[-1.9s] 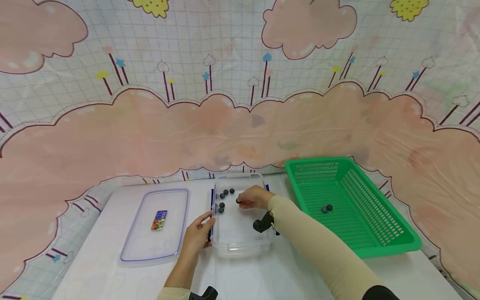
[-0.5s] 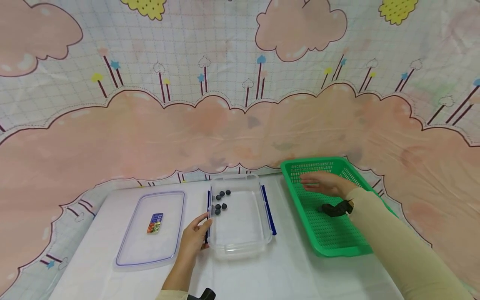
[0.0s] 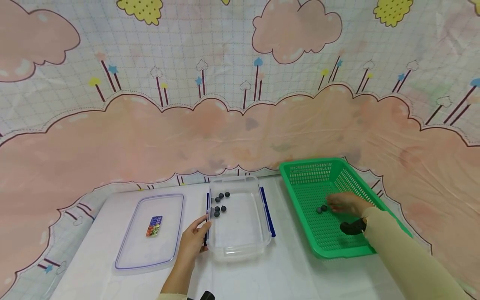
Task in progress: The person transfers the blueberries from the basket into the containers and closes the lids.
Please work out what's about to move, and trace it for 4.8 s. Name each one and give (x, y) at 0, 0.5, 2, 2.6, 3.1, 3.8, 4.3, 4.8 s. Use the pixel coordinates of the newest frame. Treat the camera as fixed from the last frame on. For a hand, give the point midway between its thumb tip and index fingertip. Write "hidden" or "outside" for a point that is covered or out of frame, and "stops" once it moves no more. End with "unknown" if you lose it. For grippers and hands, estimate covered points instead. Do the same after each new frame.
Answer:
blueberry: (324, 208) (324, 206) (324, 194) (318, 190) (307, 188) (296, 190) (288, 190) (276, 190)
right hand: (322, 197) (318, 204) (320, 191) (311, 189) (303, 186) (292, 189) (284, 189) (272, 190)

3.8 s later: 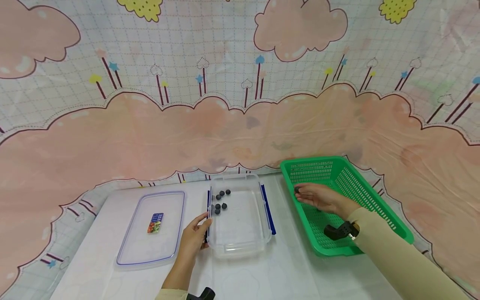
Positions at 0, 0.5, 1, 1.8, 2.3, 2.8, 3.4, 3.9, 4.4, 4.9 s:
blueberry: (297, 189) (289, 189) (277, 189) (257, 194) (248, 196) (237, 194) (231, 197) (232, 198) (223, 199) (223, 199)
right hand: (292, 188) (285, 188) (273, 188) (253, 192) (244, 195) (233, 194) (226, 198) (227, 200) (228, 191) (275, 165)

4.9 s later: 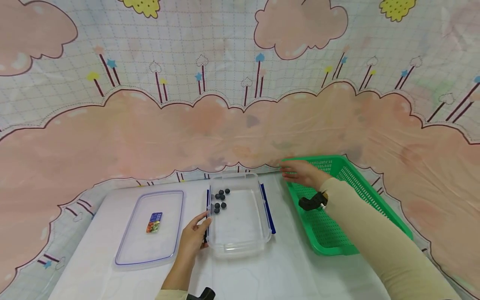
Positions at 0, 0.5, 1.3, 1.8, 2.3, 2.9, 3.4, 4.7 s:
blueberry: (319, 207) (319, 207) (319, 207) (318, 208) (317, 206) (311, 199) (303, 191) (279, 189)
right hand: (274, 164) (309, 188) (312, 204) (311, 210) (311, 208) (305, 197) (299, 187) (274, 187)

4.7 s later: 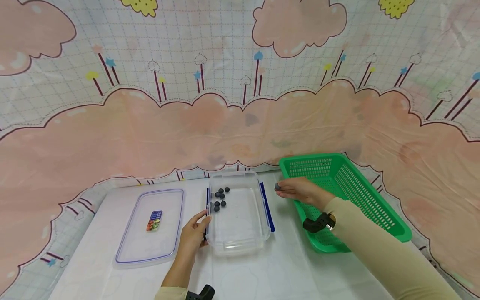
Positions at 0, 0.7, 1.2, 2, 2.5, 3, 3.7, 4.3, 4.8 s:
blueberry: (277, 187) (257, 191) (247, 189) (232, 194) (231, 195) (229, 197) stops
left hand: (204, 214) (204, 214) (204, 214) (204, 213) (204, 213) (204, 213) (204, 213) (169, 215) (122, 226)
right hand: (273, 185) (251, 190) (241, 188) (227, 194) (226, 194) (226, 195) (217, 186) (190, 195) (164, 231)

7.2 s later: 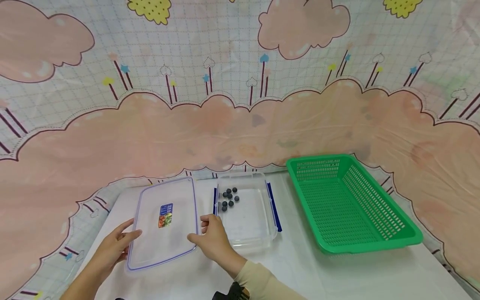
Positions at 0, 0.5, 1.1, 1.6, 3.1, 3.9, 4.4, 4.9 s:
clear plastic lid with blue rim and label: (164, 221) (183, 214) (210, 209) (226, 204) (244, 204) stops
left hand: (133, 224) (152, 217) (181, 210) (196, 203) (214, 204) stops
right hand: (189, 228) (207, 222) (234, 216) (248, 213) (266, 212) stops

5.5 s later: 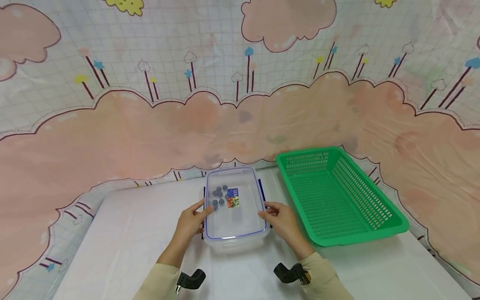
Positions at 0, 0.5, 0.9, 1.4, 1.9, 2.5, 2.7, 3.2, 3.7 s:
right hand: (257, 209) (261, 207) (262, 209) (261, 206) (259, 205) (256, 200) (256, 199) (256, 199) (255, 195)

